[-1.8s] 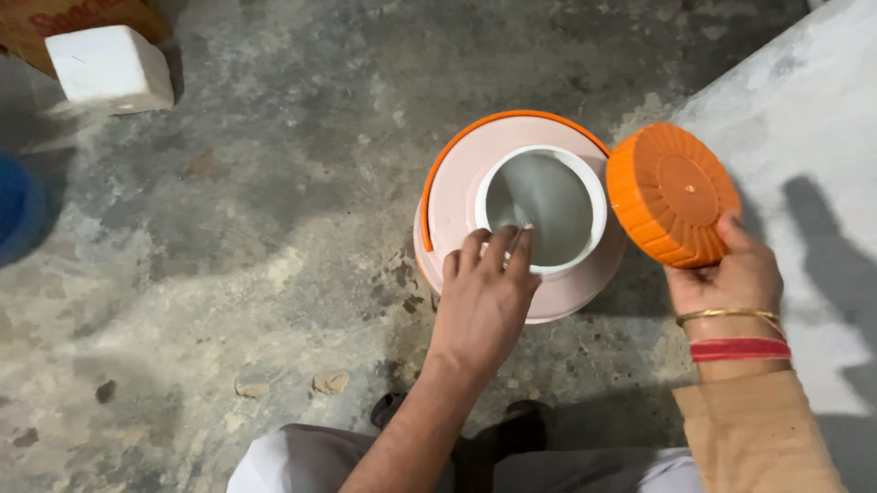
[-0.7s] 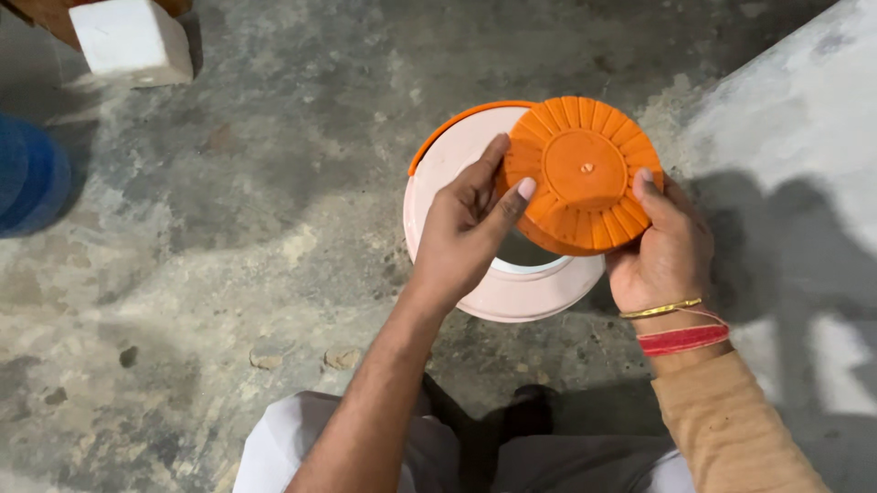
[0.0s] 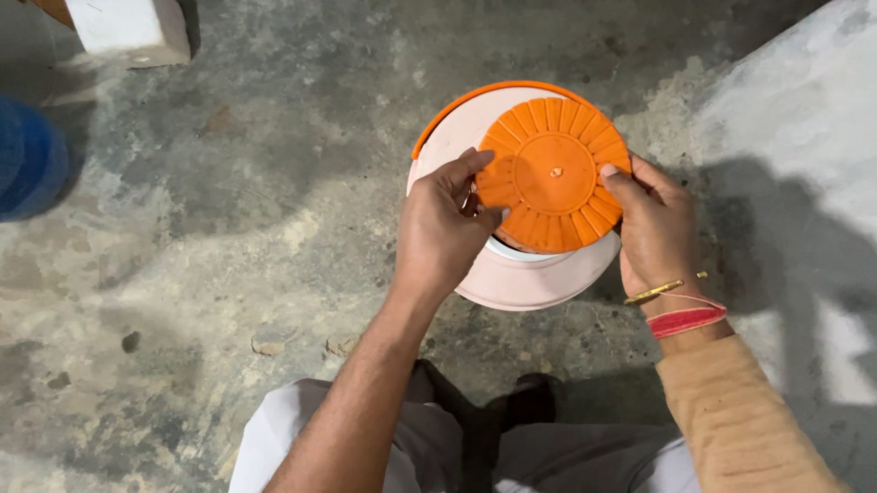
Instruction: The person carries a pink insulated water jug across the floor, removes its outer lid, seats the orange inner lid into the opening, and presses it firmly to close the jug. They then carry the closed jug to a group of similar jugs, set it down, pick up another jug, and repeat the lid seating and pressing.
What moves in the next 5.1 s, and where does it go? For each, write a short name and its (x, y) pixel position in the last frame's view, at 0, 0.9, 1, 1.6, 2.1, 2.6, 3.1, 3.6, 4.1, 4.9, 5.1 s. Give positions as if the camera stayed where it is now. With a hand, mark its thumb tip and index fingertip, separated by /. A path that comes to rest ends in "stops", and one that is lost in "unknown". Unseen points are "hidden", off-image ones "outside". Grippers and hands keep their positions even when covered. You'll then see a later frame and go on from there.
round ribbed orange lid: (554, 174) (539, 184) (539, 185) (539, 186) (540, 185) (542, 185) (544, 183) (547, 178) (545, 184) stops
left hand: (498, 213)/(485, 157) (482, 204)/(481, 167) (481, 206)/(481, 167) (477, 206)/(474, 164) (476, 195)/(460, 165) (478, 181)/(460, 159) (484, 181)/(464, 167) (487, 190)/(458, 170) (481, 187)/(461, 175) (476, 184)/(456, 172) (476, 183)/(455, 170)
right hand: (607, 170)/(598, 146) (604, 171)/(598, 160) (604, 170)/(595, 160) (600, 173)/(592, 160) (606, 185)/(598, 178) (608, 178)/(597, 185) (595, 188)/(590, 180) (617, 164)/(612, 155) (622, 163)/(609, 168) (607, 171)/(600, 174) (607, 175)/(597, 177)

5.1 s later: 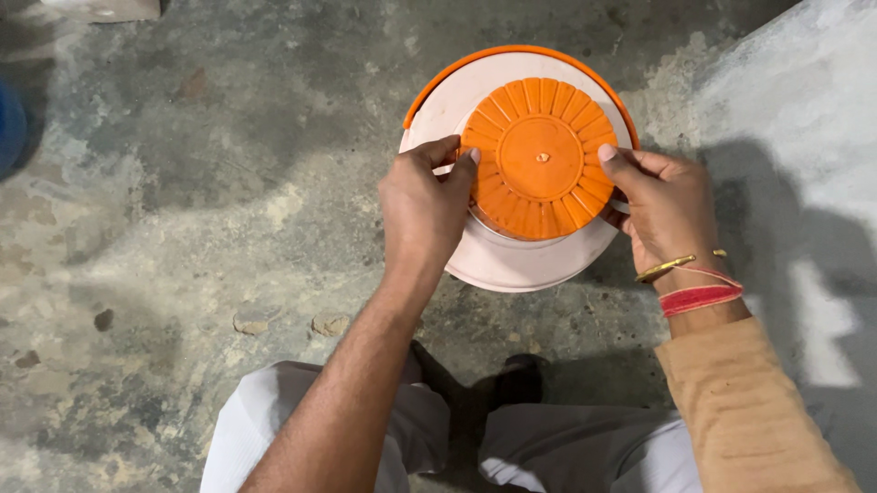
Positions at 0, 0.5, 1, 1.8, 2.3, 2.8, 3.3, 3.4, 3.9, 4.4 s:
left hand: (471, 155)/(449, 141) (469, 153)/(451, 156) (475, 153)/(453, 165) (445, 163)/(438, 124) (475, 241)/(453, 191) (483, 236)/(460, 128) (486, 238)/(464, 124) stops
right hand: (608, 149)/(597, 152) (606, 151)/(591, 158) (604, 152)/(593, 155) (508, 212)/(590, 99) (558, 250)/(499, 138) (497, 215)/(557, 104) (546, 256)/(481, 146) (542, 250)/(482, 147) (503, 211)/(535, 81) (588, 240)/(481, 151)

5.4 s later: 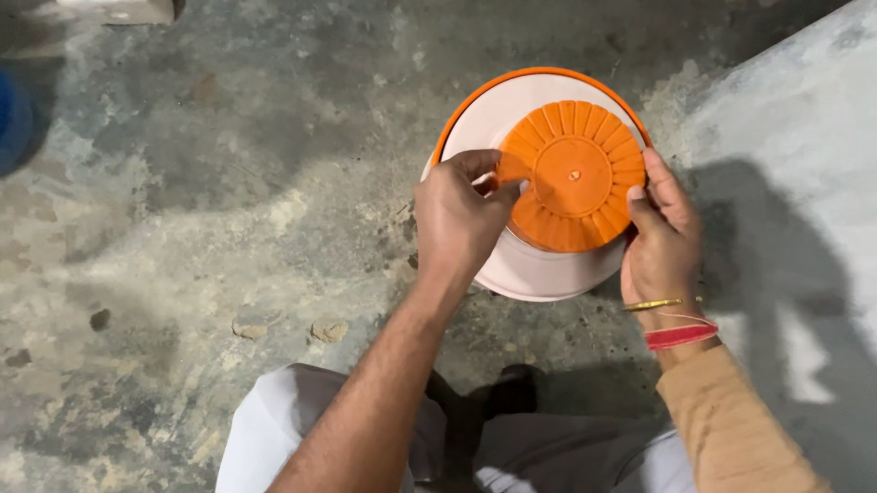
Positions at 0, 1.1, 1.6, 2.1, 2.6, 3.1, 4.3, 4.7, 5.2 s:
pink insulated jug with orange handle: (540, 186) (557, 192) (556, 190) (554, 190) (523, 182) (508, 187) stops
round ribbed orange lid: (570, 175) (579, 180) (603, 166) (511, 149) (451, 98) (534, 136) (532, 172) stops
left hand: (519, 185)/(493, 156) (479, 225)/(502, 155) (486, 261)/(497, 153) (471, 134)/(458, 112) (389, 90)/(395, 71) (485, 105)/(474, 75) (465, 153)/(450, 134) (465, 154)/(449, 131) (471, 154)/(444, 143)
right hand: (631, 184)/(642, 144) (520, 233)/(599, 115) (582, 262)/(599, 109) (562, 252)/(604, 101) (499, 236)/(520, 233) (639, 175)/(616, 154) (593, 174)/(599, 158) (591, 175)/(597, 161) (582, 212)/(593, 163)

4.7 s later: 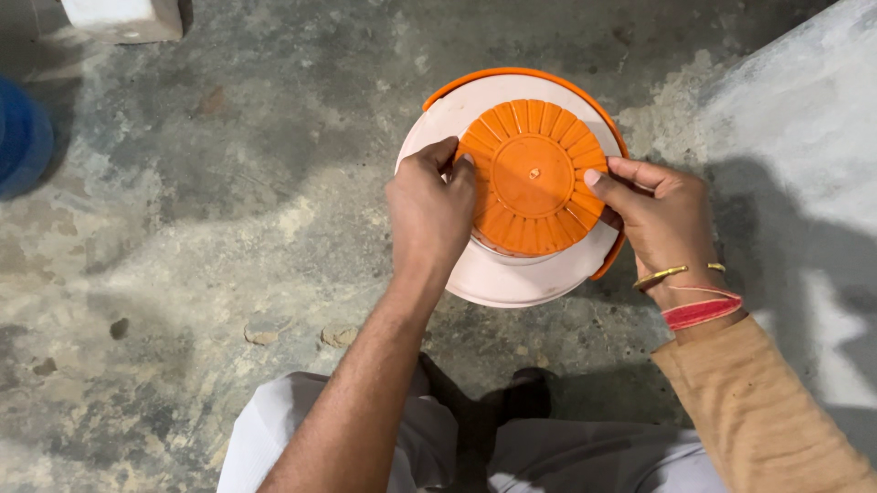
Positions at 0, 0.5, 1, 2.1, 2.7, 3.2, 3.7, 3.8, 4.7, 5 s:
left hand: (464, 160)/(448, 137) (470, 159)/(444, 148) (470, 167)/(443, 152) (452, 281)/(431, 211) (467, 272)/(457, 149) (466, 269)/(456, 143) (462, 266)/(457, 140) (460, 268)/(455, 142) (443, 283)/(444, 146) (445, 287)/(445, 155)
right hand: (594, 176)/(601, 161) (586, 214)/(597, 163) (577, 213)/(589, 164) (492, 247)/(487, 134) (505, 244)/(479, 148) (476, 214)/(506, 122) (545, 267)/(525, 140) (552, 264)/(508, 158) (498, 265)/(467, 168) (497, 260)/(468, 170)

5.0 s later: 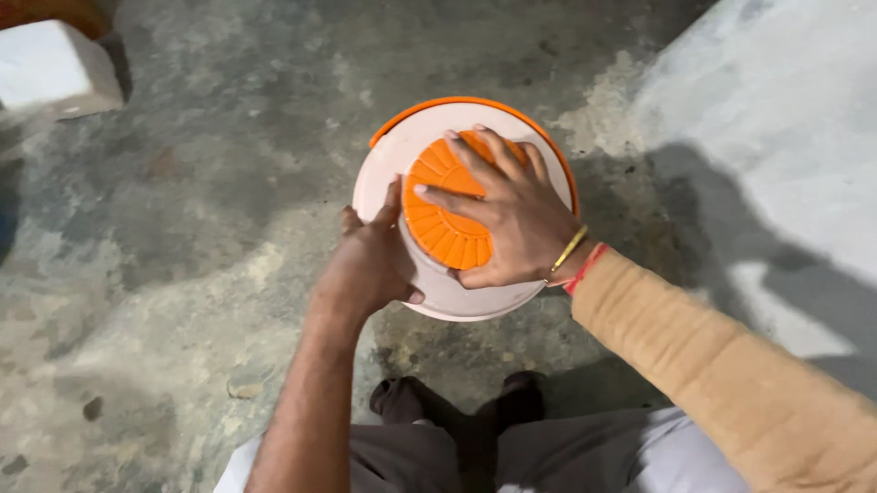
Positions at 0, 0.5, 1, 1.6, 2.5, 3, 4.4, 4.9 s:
pink insulated jug with orange handle: (465, 211) (471, 205) (474, 208) (465, 212) (469, 222) (465, 234) hidden hidden
round ribbed orange lid: (470, 199) (473, 196) (473, 197) (469, 194) (479, 230) (475, 238) hidden hidden
left hand: (418, 308)/(397, 183) (423, 306)/(394, 187) (422, 263)/(398, 174) (412, 297)/(392, 258) (418, 227)/(396, 191) (408, 305)/(378, 274) (49, 244)/(124, 245) outside/(421, 3)
right hand: (461, 275)/(417, 195) (459, 267)/(420, 195) (445, 262)/(424, 190) (433, 253)/(427, 181) (500, 271)/(551, 207) (508, 260)/(538, 251) unknown

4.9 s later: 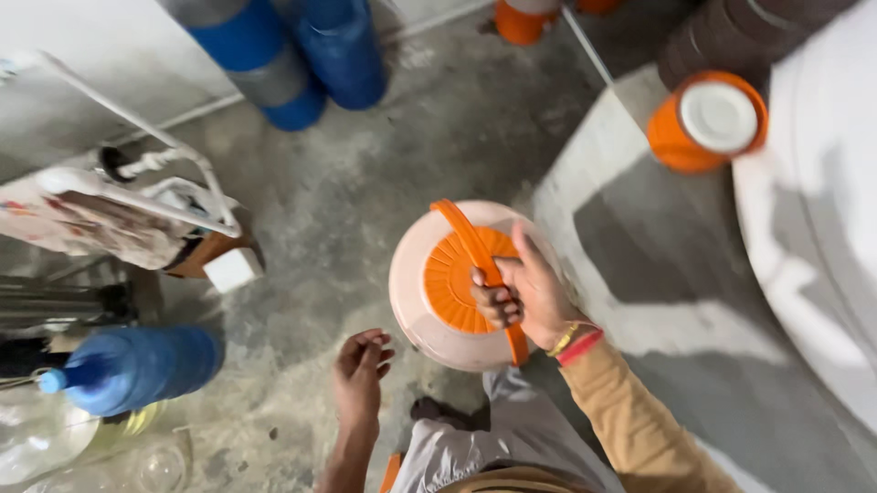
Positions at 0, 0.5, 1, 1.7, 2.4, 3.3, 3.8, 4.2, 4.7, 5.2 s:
pink insulated jug with orange handle: (469, 285) (501, 215) (490, 127) outside outside outside outside outside outside outside
round ribbed orange lid: (474, 281) (504, 210) (498, 122) outside outside outside outside outside outside outside
left hand: (374, 340)/(382, 334) (414, 269)/(420, 265) (401, 200)/(409, 199) (416, 91)/(419, 89) outside outside outside outside outside outside
right hand: (525, 223)/(487, 282) (555, 136)/(518, 204) (547, 60)/(513, 123) outside outside outside outside outside outside outside

